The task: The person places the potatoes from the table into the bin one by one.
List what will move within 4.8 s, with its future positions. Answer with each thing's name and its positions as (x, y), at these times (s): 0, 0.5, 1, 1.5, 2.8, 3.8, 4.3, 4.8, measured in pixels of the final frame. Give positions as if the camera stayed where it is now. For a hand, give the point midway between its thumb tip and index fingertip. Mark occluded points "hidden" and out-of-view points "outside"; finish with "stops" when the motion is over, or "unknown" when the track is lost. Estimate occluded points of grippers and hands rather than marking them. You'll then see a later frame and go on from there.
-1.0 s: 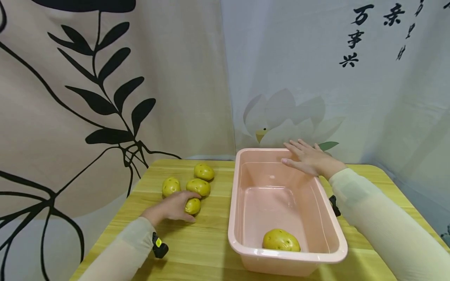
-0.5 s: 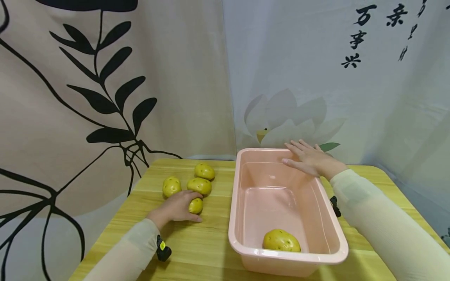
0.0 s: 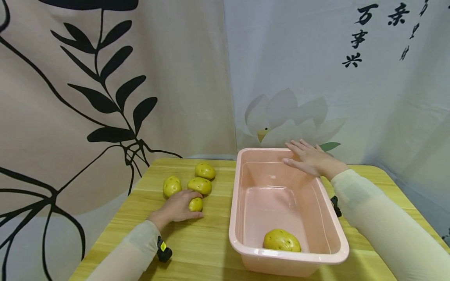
yellow potato: (195, 205) (194, 204) (193, 203) (192, 199) (198, 192) (203, 193) (205, 189) (212, 183)
left hand: (199, 207) (199, 205) (198, 204) (197, 198) (204, 190) (210, 188) (213, 185) (220, 180)

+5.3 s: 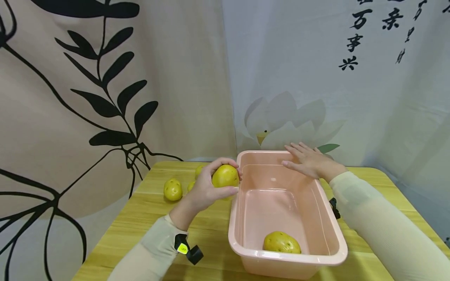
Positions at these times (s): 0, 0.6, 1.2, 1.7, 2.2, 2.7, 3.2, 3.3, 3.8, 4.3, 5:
yellow potato: (225, 180) (240, 181) (252, 184) (265, 185) (270, 190) (270, 197) (276, 209) (275, 209) (275, 211) (274, 241) (274, 241)
left hand: (234, 178) (249, 180) (261, 183) (275, 187) (280, 192) (281, 199) (288, 211) (288, 212) (287, 214) (288, 209) (290, 206)

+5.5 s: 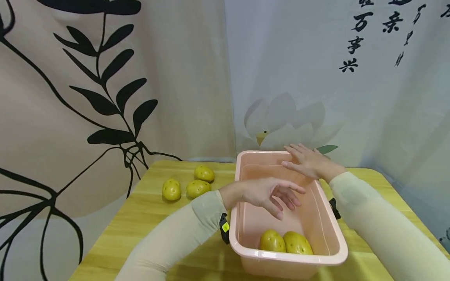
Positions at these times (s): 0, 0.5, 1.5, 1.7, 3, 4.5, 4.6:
left hand: (289, 204) (290, 204) (291, 201) (289, 200) (253, 176) (212, 178) (211, 179)

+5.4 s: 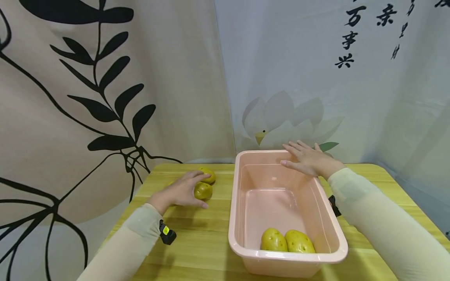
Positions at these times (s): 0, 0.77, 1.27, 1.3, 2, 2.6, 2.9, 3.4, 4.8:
yellow potato: (201, 190) (201, 190) (201, 190) (201, 190) (201, 190) (199, 191) (200, 191) (201, 191) (200, 200)

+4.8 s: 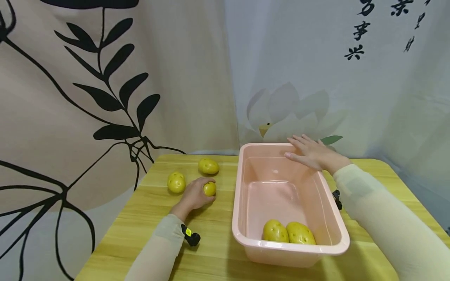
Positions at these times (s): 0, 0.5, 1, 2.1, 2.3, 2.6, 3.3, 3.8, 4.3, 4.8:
yellow potato: (209, 189) (208, 185) (209, 183) (214, 179) (213, 177) (213, 174) (213, 171) (215, 168) (217, 163) (221, 161)
left hand: (211, 189) (211, 186) (212, 183) (218, 179) (219, 176) (219, 174) (219, 169) (222, 165) (224, 161) (229, 158)

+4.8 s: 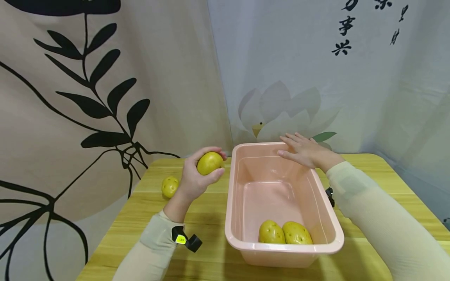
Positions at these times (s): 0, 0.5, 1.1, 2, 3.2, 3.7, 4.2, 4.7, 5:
yellow potato: (210, 164) (220, 165) (238, 166) (260, 178) (267, 216) (280, 213) stops
left hand: (218, 161) (229, 162) (249, 166) (271, 177) (285, 196) stops

